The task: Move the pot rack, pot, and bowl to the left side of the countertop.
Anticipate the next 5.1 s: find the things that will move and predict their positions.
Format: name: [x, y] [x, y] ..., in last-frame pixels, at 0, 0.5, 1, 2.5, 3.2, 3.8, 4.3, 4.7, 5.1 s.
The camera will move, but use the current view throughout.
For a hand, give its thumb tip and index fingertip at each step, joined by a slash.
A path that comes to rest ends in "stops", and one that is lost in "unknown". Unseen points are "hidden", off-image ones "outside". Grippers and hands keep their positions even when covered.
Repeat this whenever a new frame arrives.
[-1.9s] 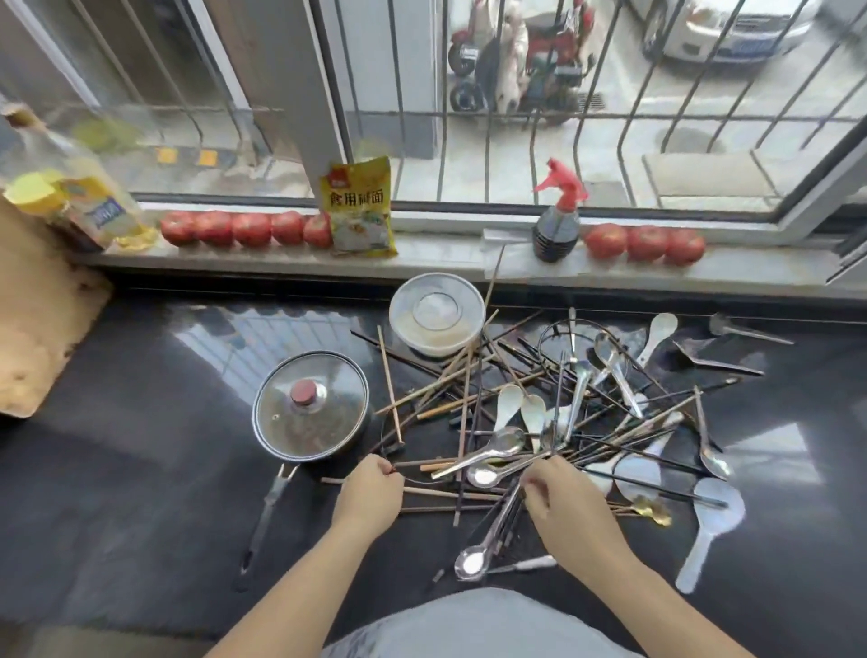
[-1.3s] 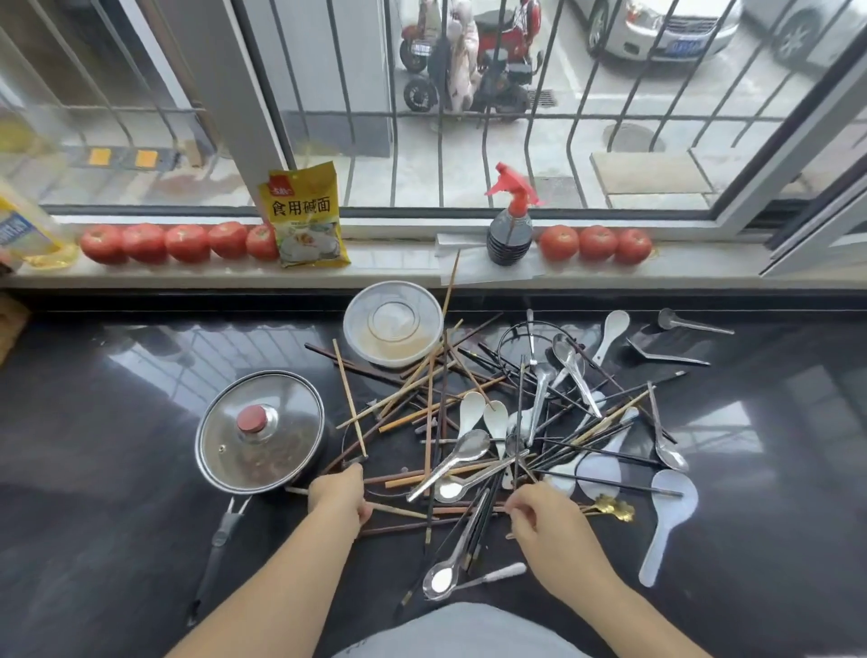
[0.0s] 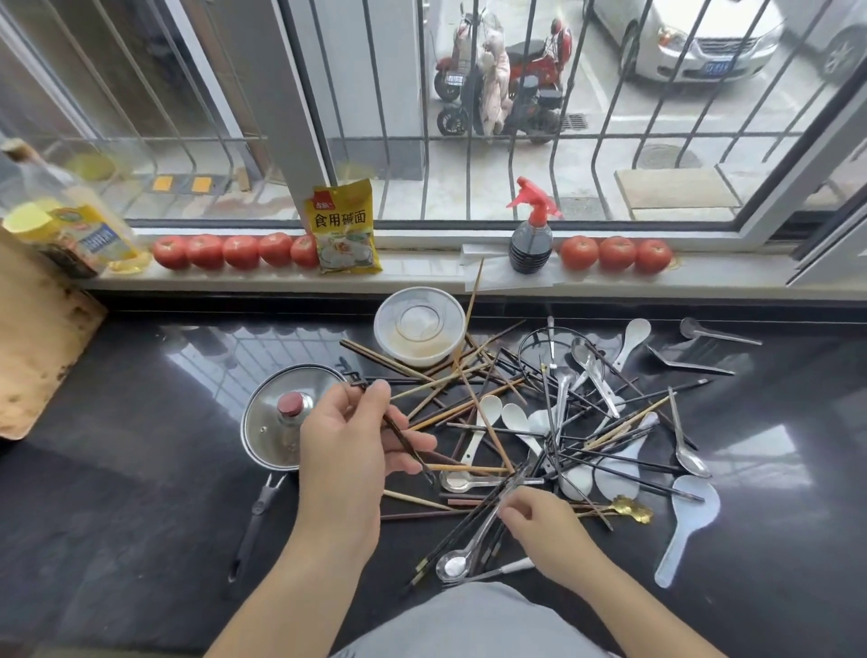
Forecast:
black wire ring pot rack: [427, 431] [485, 398] [681, 419] [629, 439] [611, 490] [486, 524] [504, 521] [493, 507] [491, 511]
black wire ring pot rack: [555, 361] [555, 361] [555, 361] [628, 303] [403, 495] [471, 522] [498, 517] [481, 501] [480, 506]
left hand: [378, 380]/[386, 399] [435, 381]/[436, 411] [527, 370]/[535, 379] [589, 300]/[591, 316] [346, 505]/[360, 511] [388, 492]/[426, 515] [449, 508]/[451, 522] [434, 501]/[441, 510] [430, 506]/[439, 515]
right hand: [505, 508]/[497, 519] [547, 454]/[528, 458] [722, 432]/[713, 439] [717, 458]/[704, 462] [662, 504]/[655, 513] [550, 468]/[540, 496] [572, 465]/[557, 494] [574, 457]/[578, 498] [539, 493]/[552, 458]

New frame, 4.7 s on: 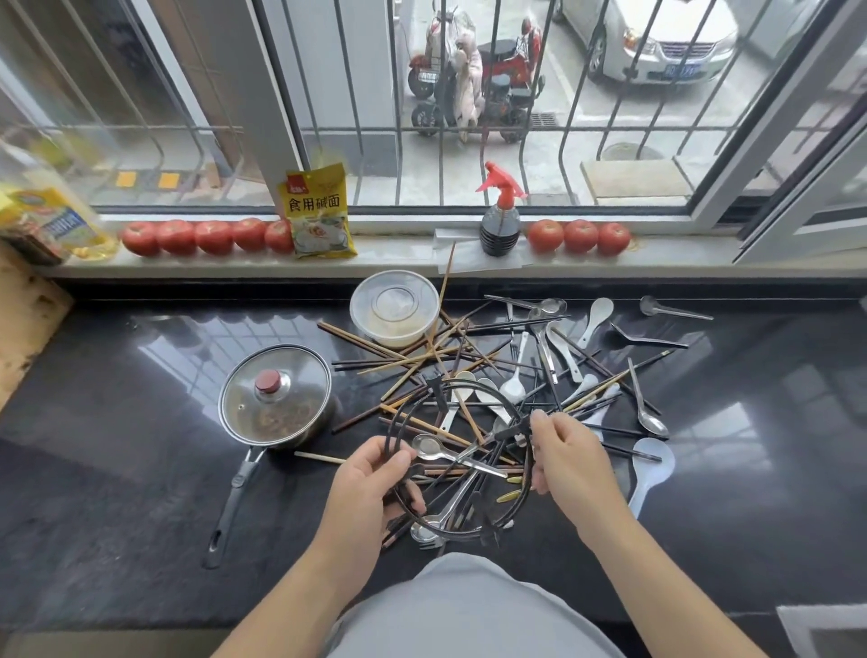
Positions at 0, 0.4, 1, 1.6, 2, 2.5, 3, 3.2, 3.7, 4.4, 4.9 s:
black wire ring pot rack: [463, 459] [462, 465] [473, 485] [473, 487] [475, 480] [483, 479] [474, 491] [477, 496] [494, 500] [519, 499] [506, 512]
black wire ring pot rack: [452, 454] [452, 461] [468, 476] [471, 478] [472, 475] [479, 476] [467, 488] [471, 492] [489, 495] [508, 494] [488, 508]
left hand: [408, 455]/[414, 462] [404, 460]/[413, 467] [376, 435]/[420, 459] [414, 461]/[424, 464] [420, 470]/[425, 461] [409, 450]/[429, 473] [395, 453]/[406, 482] [398, 455]/[410, 483] [421, 485]/[426, 456] [435, 481]/[436, 466] [404, 527]/[423, 543]
right hand: [537, 411]/[540, 448] [506, 446]/[518, 415] [537, 438]/[534, 437] [535, 445]/[530, 432] [518, 433]/[518, 417] [532, 429]/[518, 434] [520, 439]/[502, 443] [526, 443]/[503, 453] [537, 448]/[519, 454] [553, 455]/[536, 458] [510, 454]/[501, 461]

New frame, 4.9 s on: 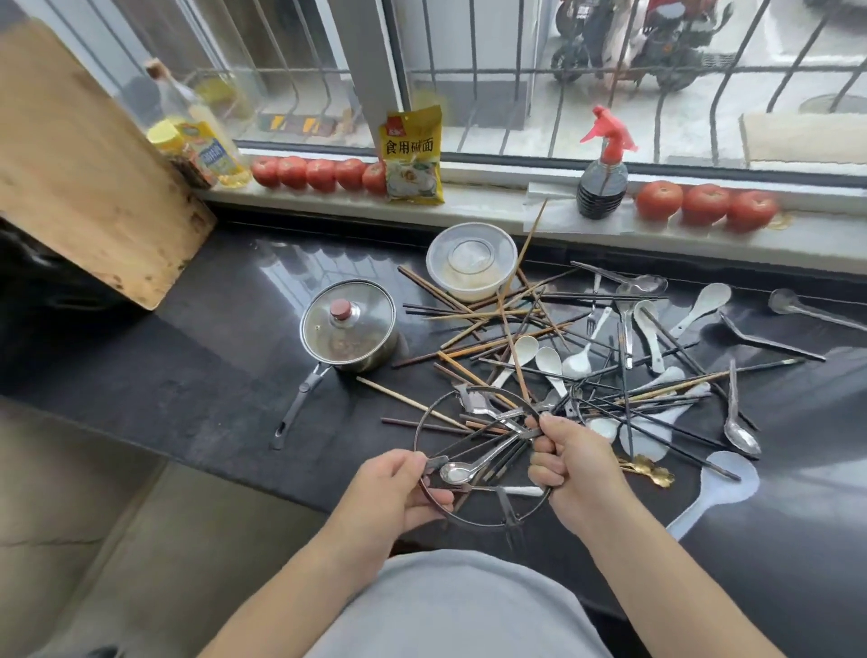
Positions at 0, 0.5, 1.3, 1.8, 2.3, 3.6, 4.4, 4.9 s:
black wire ring pot rack: [482, 457] [293, 354] [197, 278] [193, 271] [202, 242] stops
black wire ring pot rack: [481, 456] [292, 353] [197, 277] [193, 270] [202, 240] stops
small saucepan with glass lid: [349, 326] [349, 326] [349, 326] [349, 326] [349, 326] [279, 297] [214, 272] [175, 224]
clear plastic lidded bowl: [471, 262] [471, 262] [471, 262] [471, 262] [471, 262] [471, 262] [441, 237] [309, 303]
left hand: [418, 459]/[431, 477] [248, 363]/[260, 370] [182, 300]/[190, 300] [205, 314]/[206, 301] [225, 270]/[229, 260] [253, 366]/[227, 370] [200, 339]/[174, 349] [155, 275]/[149, 297]
right hand: [542, 422]/[528, 426] [362, 318]/[356, 317] [240, 308]/[254, 301] [235, 315]/[241, 310] [245, 308]/[240, 304] [420, 330]/[418, 337] [440, 277]/[434, 274] [323, 330]/[315, 332]

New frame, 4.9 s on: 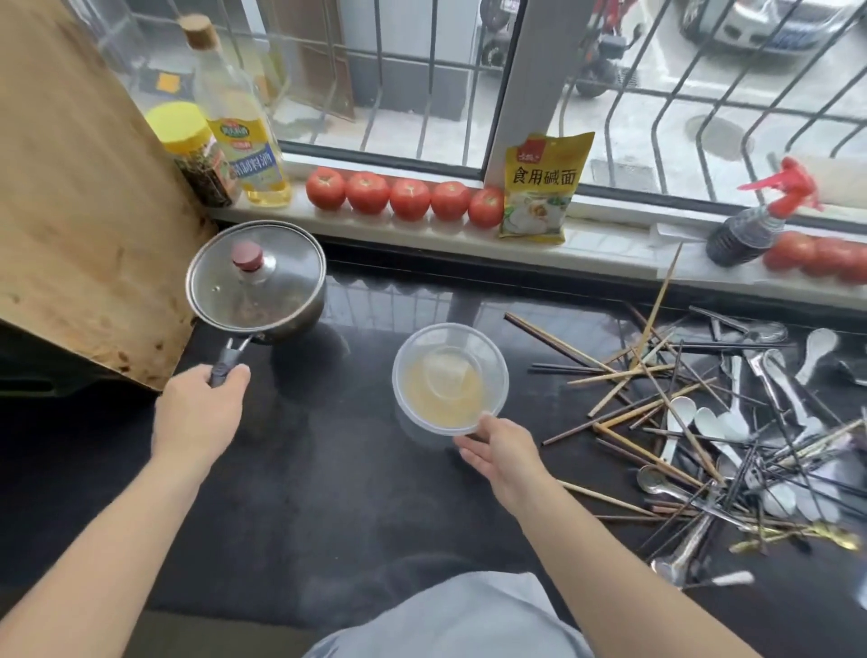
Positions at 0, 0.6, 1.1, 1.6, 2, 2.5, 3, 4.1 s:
small saucepan with glass lid: [257, 279] [218, 246] [232, 251] [231, 249] [231, 249] [231, 249] [227, 249] [289, 268]
clear plastic lidded bowl: [450, 379] [450, 378] [451, 379] [419, 408] [383, 404] [347, 282] stops
left hand: [241, 363]/[235, 398] [209, 319]/[205, 349] [211, 323]/[198, 336] [390, 444]/[394, 457] [348, 440]/[358, 438] [333, 314]/[334, 315] [188, 314]/[198, 343] [540, 576]/[546, 540]
right hand: [484, 417]/[475, 420] [480, 415]/[474, 415] [480, 414]/[477, 413] [453, 448]/[447, 445] [426, 443]/[419, 447] [440, 435]/[433, 437] [421, 448]/[412, 451] [651, 578]/[637, 583]

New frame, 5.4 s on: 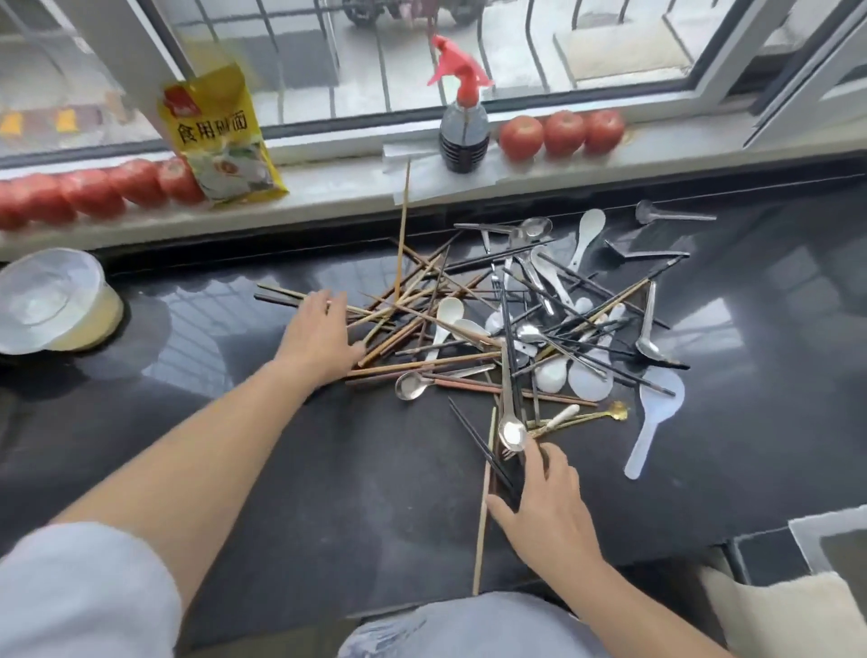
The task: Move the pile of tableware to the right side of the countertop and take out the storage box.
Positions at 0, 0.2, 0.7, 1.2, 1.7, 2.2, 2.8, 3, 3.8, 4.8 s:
pile of chopsticks and spoons: [494, 339] [498, 337] [496, 338] [520, 338] [510, 352] [522, 360] [510, 363] [515, 361] [519, 351] [528, 360]
left hand: [363, 340]/[337, 296] [367, 332]/[346, 287] [397, 399]/[383, 359] [438, 382]/[449, 388] [410, 274]/[381, 261] [464, 292]/[462, 288] [396, 429]/[362, 416] [451, 377]/[428, 360] [494, 377]/[488, 352] [467, 273]/[448, 251]
right hand: [488, 491]/[528, 431] [469, 504]/[512, 439] [471, 442]/[494, 394] [657, 312]/[644, 304] [647, 283]/[633, 254] [669, 243]/[660, 211] [613, 302]/[585, 280] [600, 289]/[582, 271] [519, 275]/[510, 275] [620, 314]/[612, 292]

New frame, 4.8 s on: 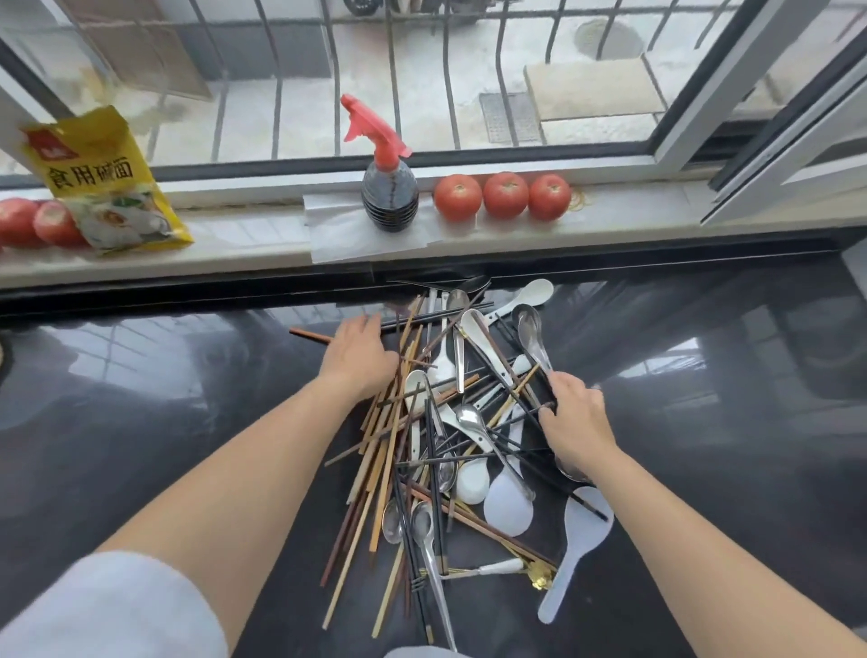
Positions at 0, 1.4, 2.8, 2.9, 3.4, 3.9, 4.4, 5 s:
storage box with mint green lid: [856, 269] [856, 269] [805, 470] [790, 501] [702, 524] [22, 650] outside outside
left hand: [387, 348]/[372, 316] [485, 442]/[483, 406] [735, 449]/[739, 436] [717, 477]/[720, 451] [625, 537]/[631, 506] outside outside outside
right hand: [550, 404]/[548, 375] [720, 520]/[710, 500] [749, 553]/[744, 542] [800, 552]/[787, 530] [789, 546]/[766, 565] [112, 615]/[111, 575] outside outside

